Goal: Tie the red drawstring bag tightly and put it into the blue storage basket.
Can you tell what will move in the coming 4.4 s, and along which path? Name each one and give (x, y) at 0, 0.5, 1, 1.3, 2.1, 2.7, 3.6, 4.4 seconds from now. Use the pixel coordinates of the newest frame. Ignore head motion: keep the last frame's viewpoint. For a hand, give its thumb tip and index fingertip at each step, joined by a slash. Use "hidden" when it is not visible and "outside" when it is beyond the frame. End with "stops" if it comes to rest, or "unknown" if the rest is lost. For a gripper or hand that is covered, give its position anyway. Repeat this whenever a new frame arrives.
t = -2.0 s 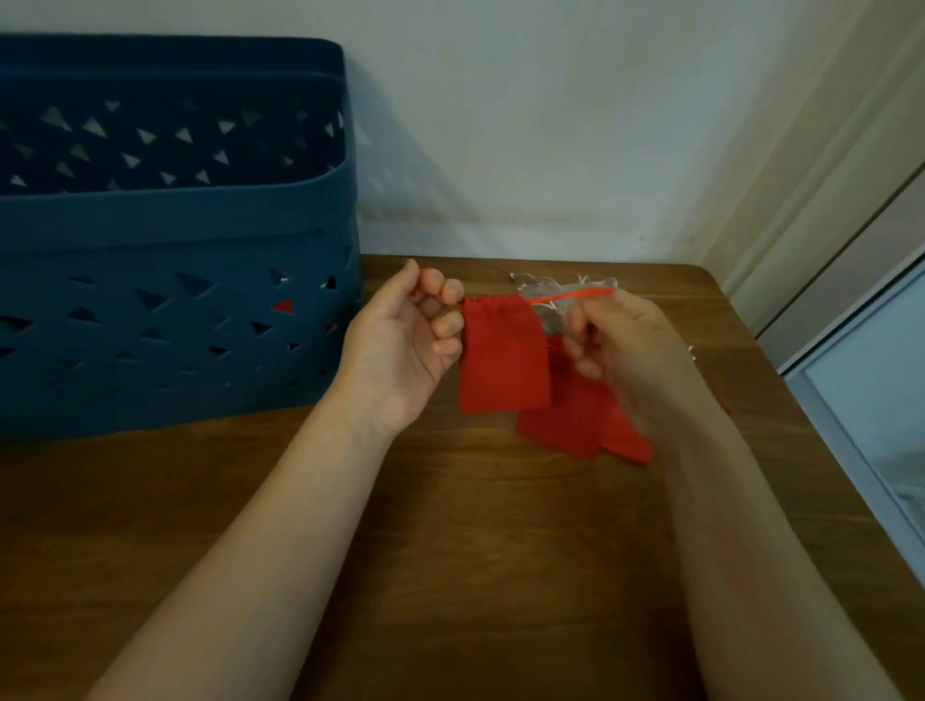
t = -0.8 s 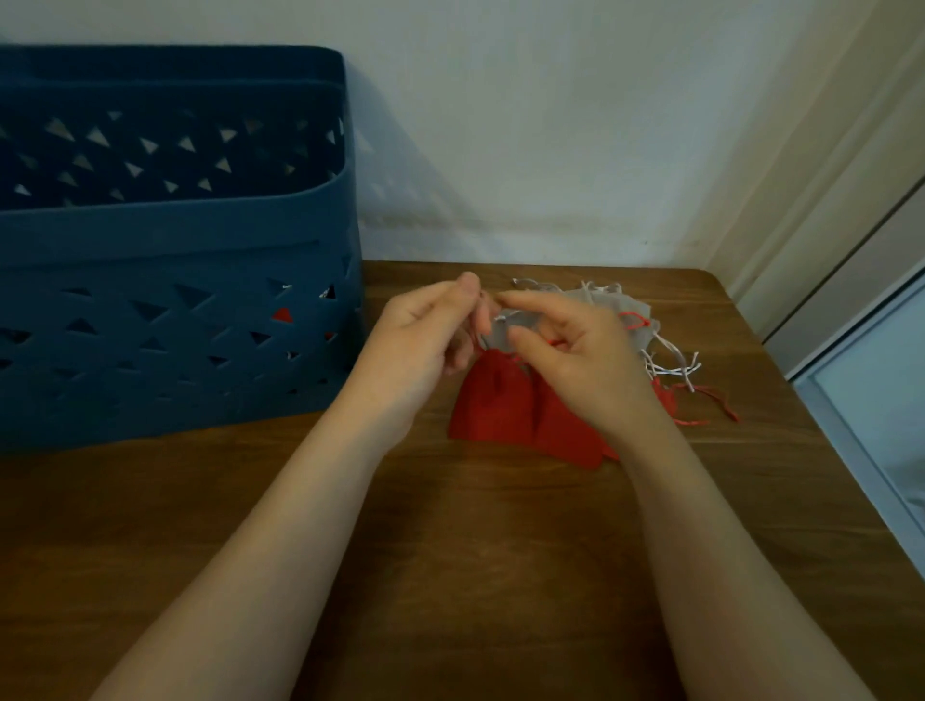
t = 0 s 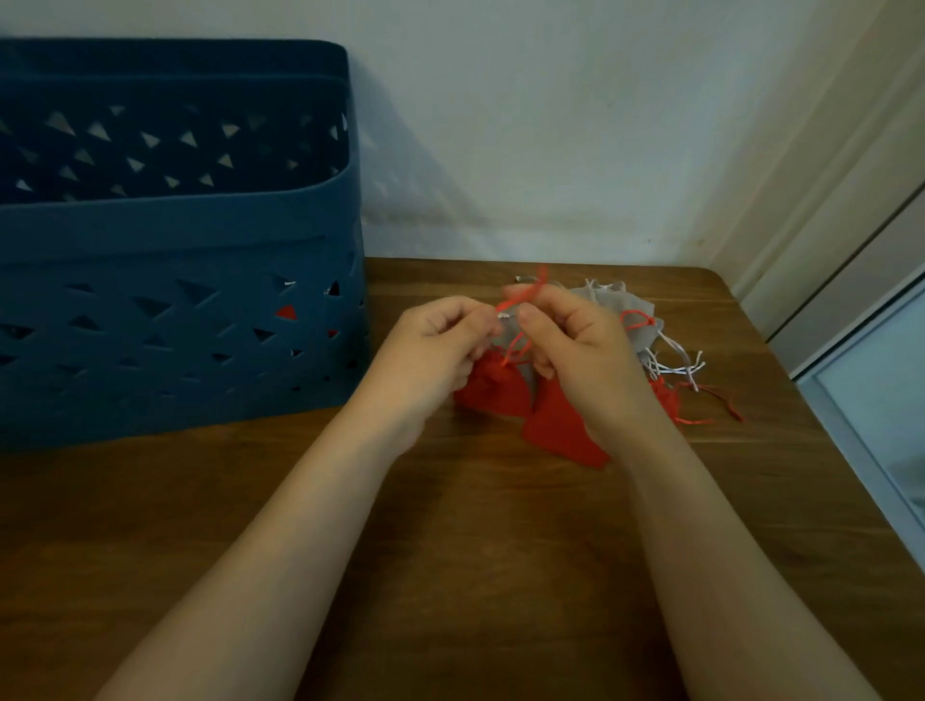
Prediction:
red drawstring bag: (496, 386) (513, 415) (518, 416) (514, 374) (546, 403) (517, 400) (523, 435) (527, 363)
left hand: (489, 312)/(498, 341) (526, 366)/(516, 386) (486, 309)/(488, 364) (488, 309)/(501, 352) (497, 340)/(495, 347) (501, 320)/(476, 315) (510, 348)/(511, 342) (473, 311)/(467, 326)
right hand: (521, 306)/(502, 289) (511, 305)/(516, 309) (490, 342)/(477, 343) (488, 331)/(481, 351) (508, 351)/(499, 331) (504, 326)/(481, 315) (529, 353)/(526, 370) (581, 325)/(609, 361)

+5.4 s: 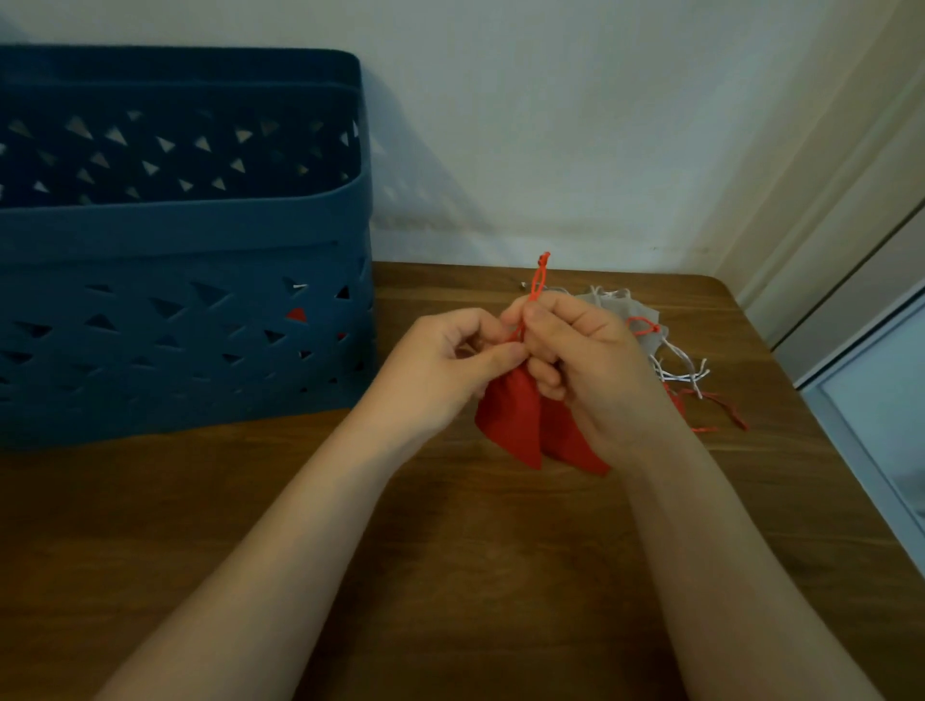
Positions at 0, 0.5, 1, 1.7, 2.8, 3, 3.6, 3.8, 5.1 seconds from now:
red drawstring bag: (512, 415) (525, 374) (506, 456) (497, 381) (510, 397) (512, 390) (496, 372) (494, 380) (460, 290)
left hand: (523, 346)/(520, 364) (499, 294)/(489, 339) (528, 362)/(535, 397) (487, 320)/(496, 360) (514, 326)/(526, 326) (500, 312)/(509, 321) (501, 308)/(507, 306) (518, 321)/(515, 308) (465, 192)/(468, 198)
right hand: (521, 310)/(503, 322) (547, 282)/(560, 269) (504, 306)/(510, 308) (497, 332)/(480, 298) (521, 318)/(510, 319) (517, 324)/(509, 318) (515, 321)/(507, 323) (518, 318)/(509, 320) (458, 244)/(492, 206)

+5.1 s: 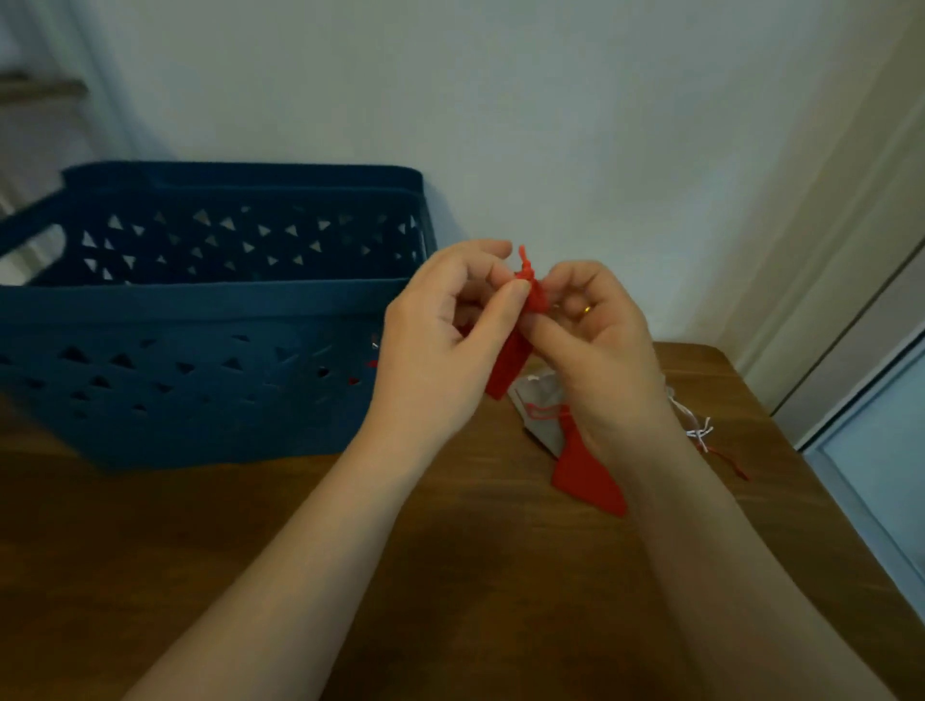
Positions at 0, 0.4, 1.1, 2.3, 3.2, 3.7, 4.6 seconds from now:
red drawstring bag: (513, 344) (346, 189) hidden hidden hidden hidden hidden
red drawstring bag: (585, 470) (585, 470) (585, 470) (565, 452) (579, 403) (561, 477) (543, 451)
left hand: (521, 279)/(525, 284) (331, 170)/(340, 180) (565, 387)/(577, 398) (526, 368)/(500, 411) (468, 351)/(467, 381) (500, 335)/(527, 366) (544, 388)/(543, 405)
right hand: (509, 312)/(536, 287) (399, 192)/(384, 179) (618, 377)/(596, 373) (555, 403)/(575, 415) (656, 332)/(689, 382) (564, 367)/(547, 398) (557, 357)/(541, 361)

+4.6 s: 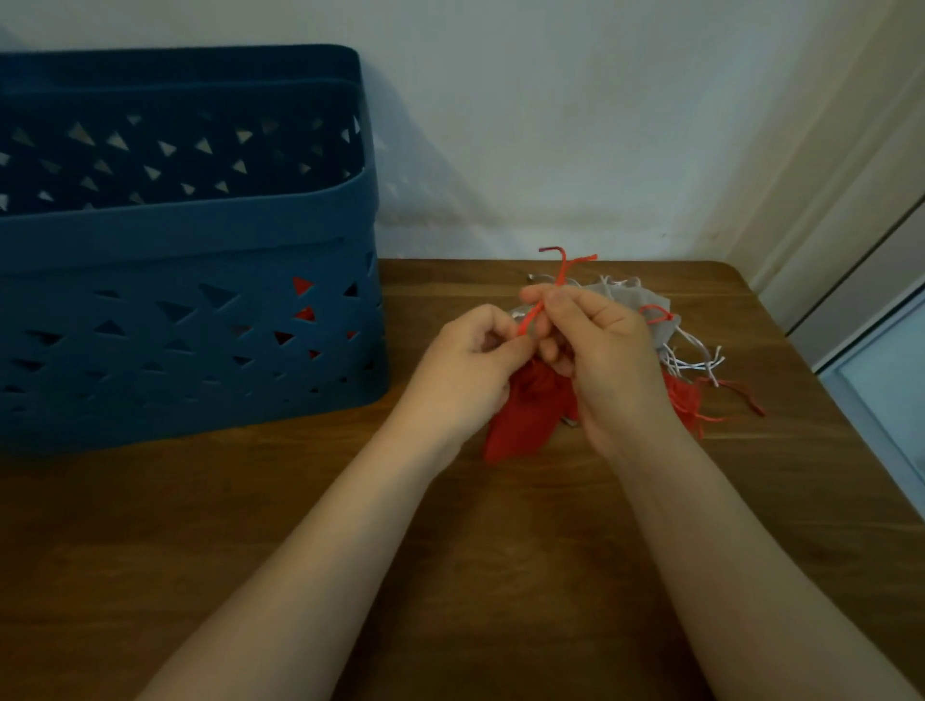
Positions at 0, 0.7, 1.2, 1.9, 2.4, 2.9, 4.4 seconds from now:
red drawstring bag: (528, 409) (537, 407) (517, 385) (531, 305) (526, 374) (524, 403) (502, 380)
left hand: (528, 331)/(527, 352) (530, 337)/(527, 367) (502, 325)/(513, 362) (503, 331)/(516, 332) (515, 346)/(523, 350) (490, 322)/(500, 313) (509, 307)/(507, 329)
right hand: (543, 292)/(522, 298) (525, 313)/(495, 278) (516, 337)/(489, 298) (514, 332)/(509, 333) (519, 337)/(506, 331) (510, 337)/(504, 350) (517, 320)/(501, 345)

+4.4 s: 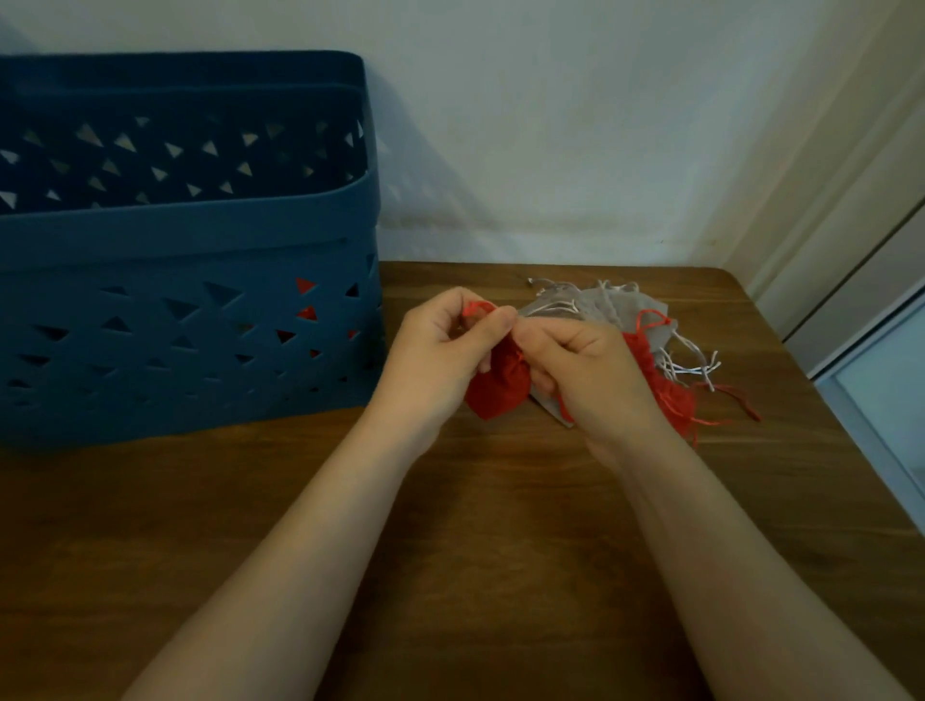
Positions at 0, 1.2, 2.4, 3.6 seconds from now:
red drawstring bag: (499, 380) (541, 396) (524, 342) (555, 347)
left hand: (507, 309)/(505, 330) (532, 340)/(543, 376) (505, 317)/(527, 339) (519, 340)/(529, 338)
right hand: (514, 322)/(498, 346) (534, 307)/(523, 300) (538, 321)/(540, 300) (522, 342)/(518, 341)

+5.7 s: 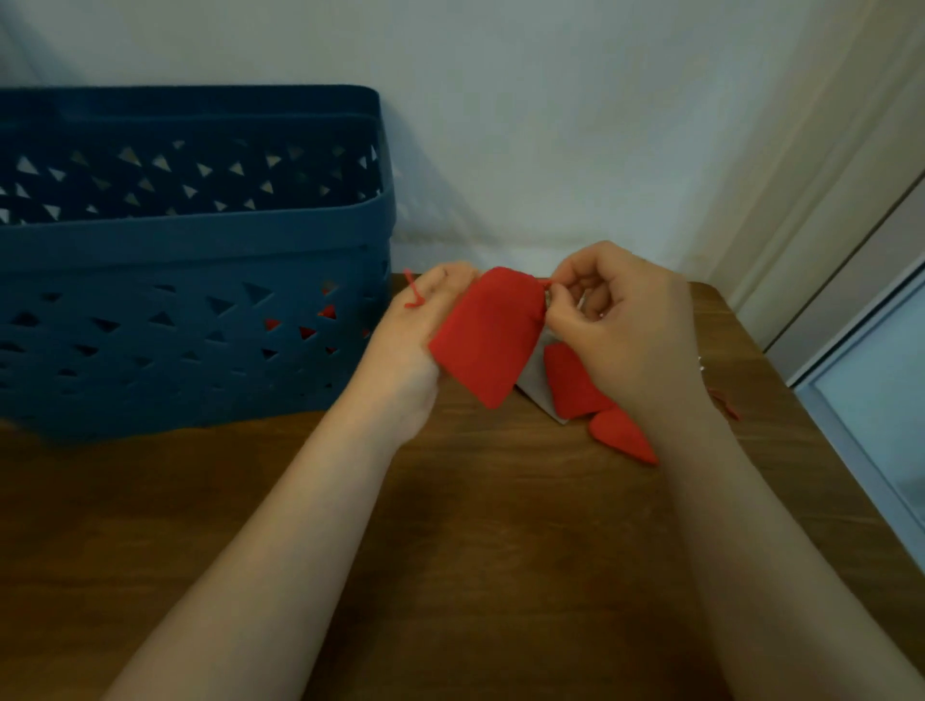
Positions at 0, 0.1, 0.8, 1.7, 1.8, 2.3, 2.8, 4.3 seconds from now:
red drawstring bag: (490, 332) (496, 328) (304, 96) hidden hidden hidden hidden hidden
red drawstring bag: (574, 384) (574, 384) (574, 384) (592, 378) (583, 367) (530, 341) (530, 354) (531, 411)
left hand: (477, 269)/(494, 286) (466, 223)/(521, 278) (282, 101)/(277, 65) (564, 334)/(576, 329) (564, 328)/(570, 315) (486, 274)/(522, 299) (455, 294)/(481, 313) (534, 323)/(545, 332)
right hand: (553, 289)/(548, 285) (546, 266)/(544, 265) (447, 147)/(424, 118) (612, 364)/(621, 345) (603, 345)/(610, 331) (512, 320)/(519, 292) (558, 327)/(594, 368) (543, 310)/(523, 329)

